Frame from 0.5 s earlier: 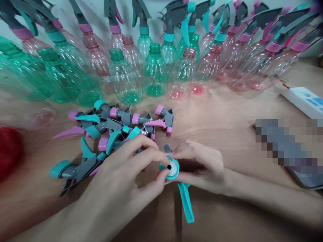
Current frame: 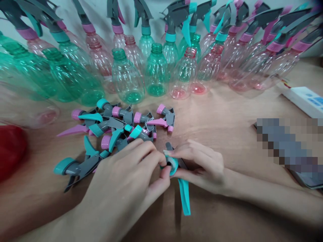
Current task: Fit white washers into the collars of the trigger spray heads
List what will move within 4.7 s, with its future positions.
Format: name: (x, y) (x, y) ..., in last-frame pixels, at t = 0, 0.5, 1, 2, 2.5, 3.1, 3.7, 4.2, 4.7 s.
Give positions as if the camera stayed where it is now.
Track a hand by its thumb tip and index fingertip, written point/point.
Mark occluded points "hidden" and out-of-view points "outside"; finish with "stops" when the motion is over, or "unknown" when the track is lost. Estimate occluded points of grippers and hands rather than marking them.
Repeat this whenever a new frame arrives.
grey and teal spray head: (178, 173) (179, 171) (178, 172) (186, 147) (169, 119) (146, 129) (134, 135) (125, 131) (123, 128)
white washer: (171, 165) (173, 161) (170, 163) (178, 136) (167, 106) hidden hidden hidden hidden
grey and teal spray head: (83, 167) (83, 167) (83, 167) (83, 167) (83, 167) (83, 167) (83, 167) (72, 196) (56, 218)
grey and teal spray head: (143, 136) (143, 136) (143, 136) (143, 136) (143, 136) (143, 136) (128, 174) (136, 182) (137, 181)
grey and pink spray head: (116, 144) (116, 144) (116, 144) (116, 144) (116, 144) (116, 144) (116, 144) (116, 151) (98, 168)
pile of grey, pink and teal spray heads: (110, 120) (110, 120) (110, 120) (110, 120) (110, 120) (93, 128) (90, 128) (94, 118) (81, 129)
left hand: (161, 165)/(158, 171) (164, 165)/(167, 165) (163, 164)/(161, 168) (162, 180)/(173, 176) (181, 225)/(185, 220) (100, 172)/(87, 139) (75, 129)/(80, 119) (90, 142)/(97, 125) (98, 183)/(99, 146)
right hand: (172, 176)/(169, 157) (172, 173)/(171, 155) (172, 174)/(169, 157) (176, 147)/(178, 133) (164, 115)/(166, 107) (135, 142)/(145, 107) (125, 177)/(132, 124) (124, 142)/(119, 121) (121, 220)/(105, 155)

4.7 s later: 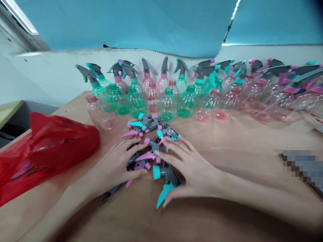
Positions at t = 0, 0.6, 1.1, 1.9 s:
grey and teal spray head: (114, 190) (115, 180) (106, 180) (156, 166)
grey and teal spray head: (170, 177) (158, 158) (150, 155) hidden
grey and pink spray head: (143, 161) (133, 159) (129, 158) (129, 158)
left hand: (147, 170)/(148, 145) (127, 181)/(123, 150) (115, 178)/(114, 159) (166, 166)/(166, 153)
right hand: (165, 198)/(156, 150) (152, 173)/(148, 160) (141, 179)/(137, 156) (162, 128)/(159, 130)

